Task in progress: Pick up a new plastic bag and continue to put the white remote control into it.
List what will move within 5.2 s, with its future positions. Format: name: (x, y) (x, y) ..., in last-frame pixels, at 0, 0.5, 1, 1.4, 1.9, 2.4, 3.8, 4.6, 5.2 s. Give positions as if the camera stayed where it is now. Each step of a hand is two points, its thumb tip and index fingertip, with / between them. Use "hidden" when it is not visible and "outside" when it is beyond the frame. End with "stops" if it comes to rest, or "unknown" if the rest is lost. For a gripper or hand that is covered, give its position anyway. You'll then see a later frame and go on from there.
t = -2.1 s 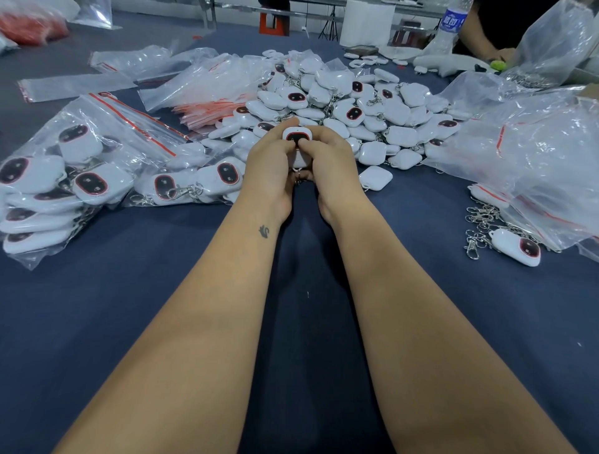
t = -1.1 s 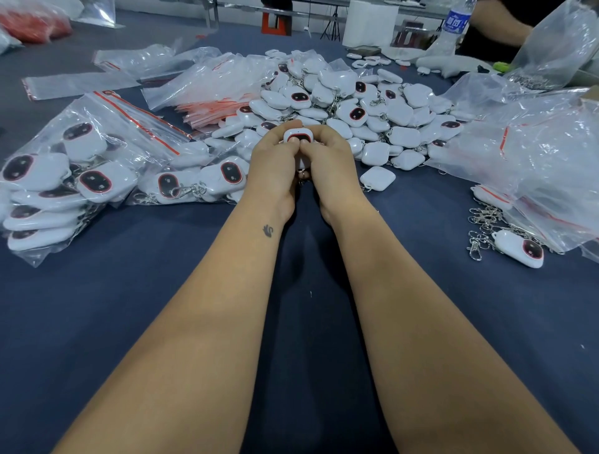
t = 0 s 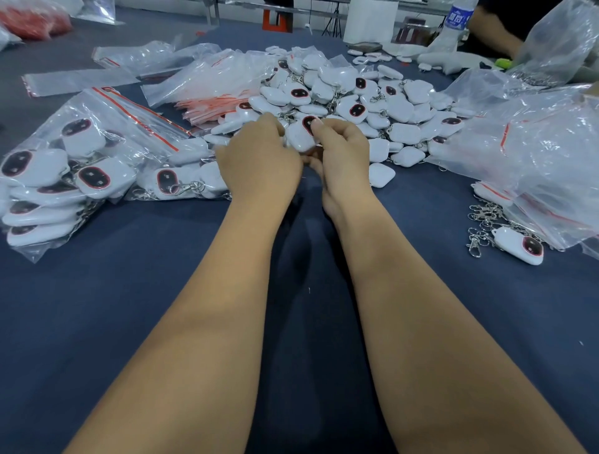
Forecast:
white keychain remote control: (378, 150) (378, 150) (360, 151) (346, 152) (317, 139) (311, 128) (311, 135) stops
clear zip bag full of remotes: (190, 175) (197, 175) (198, 174) (202, 172) stops
left hand: (277, 144)/(278, 127) (272, 121)/(292, 106) (282, 146)/(294, 140) (297, 140)/(314, 127) (306, 151)/(321, 125) (304, 123)/(321, 125) (305, 139)/(311, 136) (310, 143)/(317, 138) (305, 142)/(316, 139)
right hand: (312, 128)/(315, 128) (275, 145)/(262, 145) (334, 146)/(334, 129) (348, 166)/(344, 139) (332, 115)/(320, 127) (304, 124)/(300, 122) (311, 137)/(303, 127) (311, 138)/(304, 121) (305, 137)/(298, 122)

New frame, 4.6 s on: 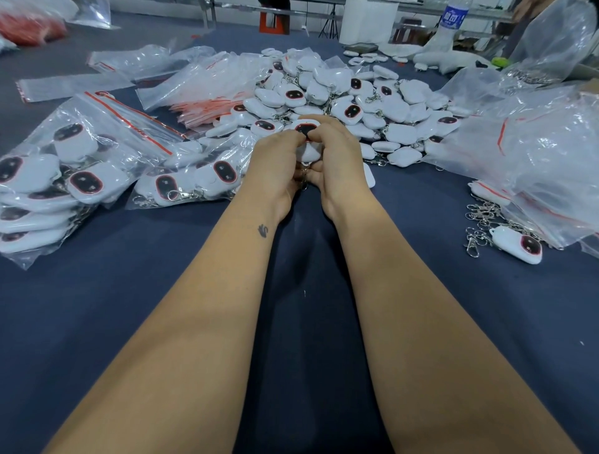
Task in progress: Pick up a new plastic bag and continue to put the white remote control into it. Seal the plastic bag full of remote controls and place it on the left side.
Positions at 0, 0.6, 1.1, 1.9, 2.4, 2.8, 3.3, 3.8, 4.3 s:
white keychain remote control: (307, 139) (304, 138) (327, 134) (279, 122) hidden hidden hidden hidden hidden
clear zip bag full of remotes: (197, 174) (197, 174) (197, 174) (187, 177) (185, 176) (289, 158) (298, 198) (292, 190) (291, 191)
left hand: (305, 144)/(311, 140) (299, 143)/(311, 140) (286, 134)/(292, 101) (259, 122)/(262, 95) (246, 111)/(257, 89) (234, 108)/(248, 96) (306, 119)/(314, 154) (254, 114)/(282, 128) (249, 122)/(257, 130)
right hand: (306, 139)/(298, 122) (300, 139)/(292, 124) (328, 131)/(323, 131) (281, 124)/(282, 129) (264, 146)/(253, 151) (328, 138)/(332, 116) (332, 146)/(333, 119) (316, 131)/(313, 142) (319, 135)/(320, 148)

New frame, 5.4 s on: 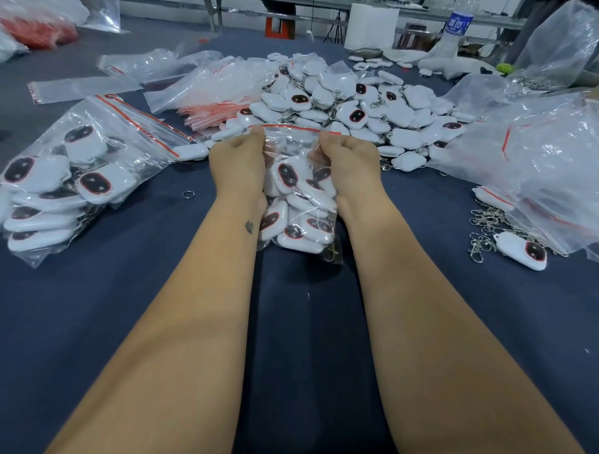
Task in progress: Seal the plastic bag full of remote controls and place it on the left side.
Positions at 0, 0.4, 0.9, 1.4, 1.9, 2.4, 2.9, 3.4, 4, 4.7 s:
left hand: (260, 132)/(260, 147) (266, 128)/(270, 137) (292, 140)/(293, 144) (296, 143)/(289, 143) (269, 137)/(270, 136) (274, 129)/(286, 141) (294, 132)/(297, 146) (301, 139)/(302, 144) (282, 129)/(287, 141) (253, 122)/(284, 145)
right hand: (320, 139)/(316, 149) (306, 146)/(308, 147) (301, 147)/(303, 147) (298, 146)/(296, 143) (306, 146)/(308, 144) (307, 144)/(311, 143) (306, 145)/(306, 143) (301, 146)/(314, 127) (306, 143)/(320, 130) (326, 137)/(332, 125)

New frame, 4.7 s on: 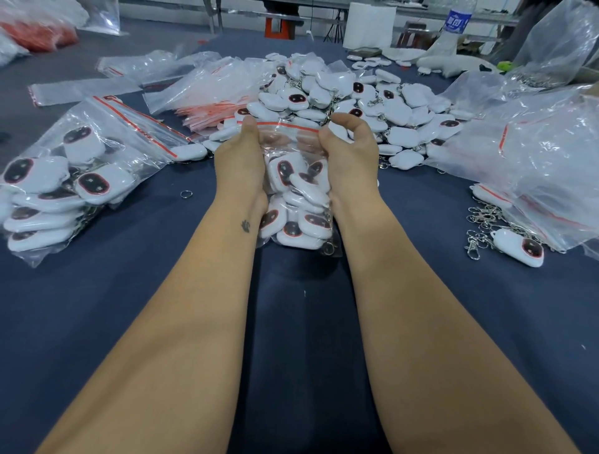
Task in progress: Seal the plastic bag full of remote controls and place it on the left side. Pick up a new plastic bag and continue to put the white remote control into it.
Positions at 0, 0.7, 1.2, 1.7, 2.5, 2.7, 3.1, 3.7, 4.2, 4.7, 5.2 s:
clear zip bag full of remotes: (297, 190) (249, 191) (146, 177) stops
clear zip bag with red seal: hidden hidden hidden (214, 89) (255, 123) (264, 135) (286, 158) (322, 98) (316, 96) (182, 67) (248, 124)
left hand: (250, 122)/(280, 144) (217, 131)/(225, 146) (175, 66)/outside (214, 121)/(205, 94) (299, 134)/(302, 145) (285, 145)/(297, 150) (233, 162)/(224, 128) (291, 146)/(295, 155) (291, 132)/(290, 137) (168, 74)/(167, 67) (253, 153)/(267, 138)
right hand: (323, 135)/(328, 124) (246, 146)/(250, 142) (218, 160)/(208, 154) (288, 151)/(272, 141) (298, 124)/(302, 126) (329, 143)/(316, 132) (351, 149)/(342, 131) (300, 131)/(301, 130) (286, 132)/(282, 129) (360, 114)/(334, 114) (310, 177)/(310, 136)

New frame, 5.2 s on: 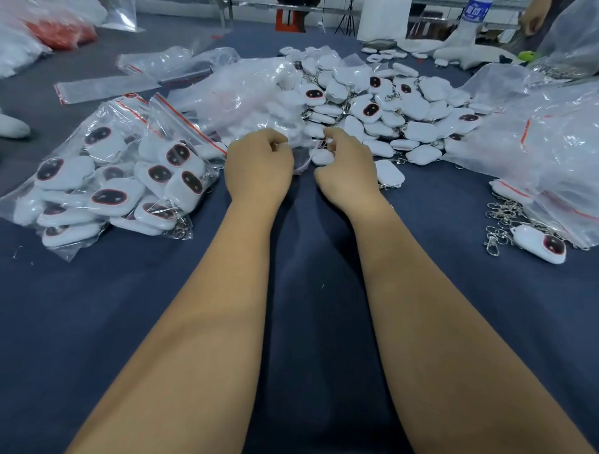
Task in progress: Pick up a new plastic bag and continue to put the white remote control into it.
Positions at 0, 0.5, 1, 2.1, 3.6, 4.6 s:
white keychain remote control: (322, 156) (331, 136) (314, 123) (308, 137) (304, 144) (306, 150)
left hand: (271, 149)/(284, 134) (279, 159)/(290, 142) (281, 152)/(285, 135) (287, 149)/(293, 161) (290, 140)/(293, 149) (303, 136)/(297, 155)
right hand: (327, 172)/(326, 131) (341, 125)/(337, 120) (305, 126)/(316, 130) (306, 149)/(298, 138) (298, 154)/(292, 156) (309, 144)/(305, 145)

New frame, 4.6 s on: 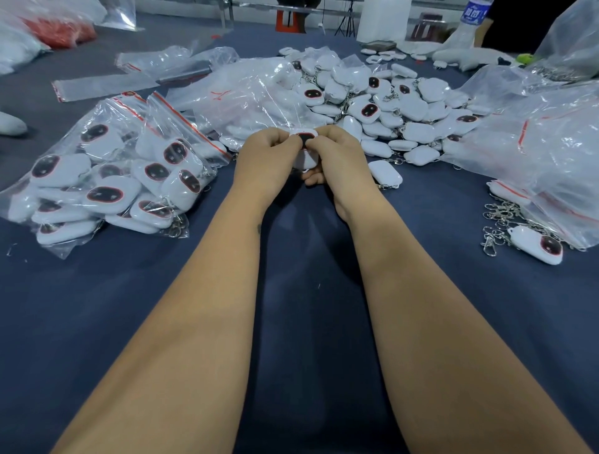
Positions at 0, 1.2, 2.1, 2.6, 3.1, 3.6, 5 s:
clear zip bag with red seal: (257, 114) (273, 109) (257, 155) (249, 145) (241, 143) stops
white keychain remote control: (304, 149) (314, 129) (247, 165) (234, 161) (230, 164) (236, 163) (237, 162)
white keychain remote control: (385, 173) (385, 173) (353, 150) (334, 137) (333, 134) (318, 142) (316, 144)
left hand: (301, 135)/(295, 154) (280, 124)/(282, 130) (314, 161)/(314, 153) (288, 165)/(306, 165) (284, 151)/(296, 130) (298, 149)/(306, 161) (312, 136)/(312, 146)
right hand: (307, 143)/(304, 144) (312, 129)/(329, 122) (367, 164)/(373, 142) (329, 146)/(336, 126) (318, 144)/(328, 121) (312, 152)/(316, 134) (315, 145)/(307, 132)

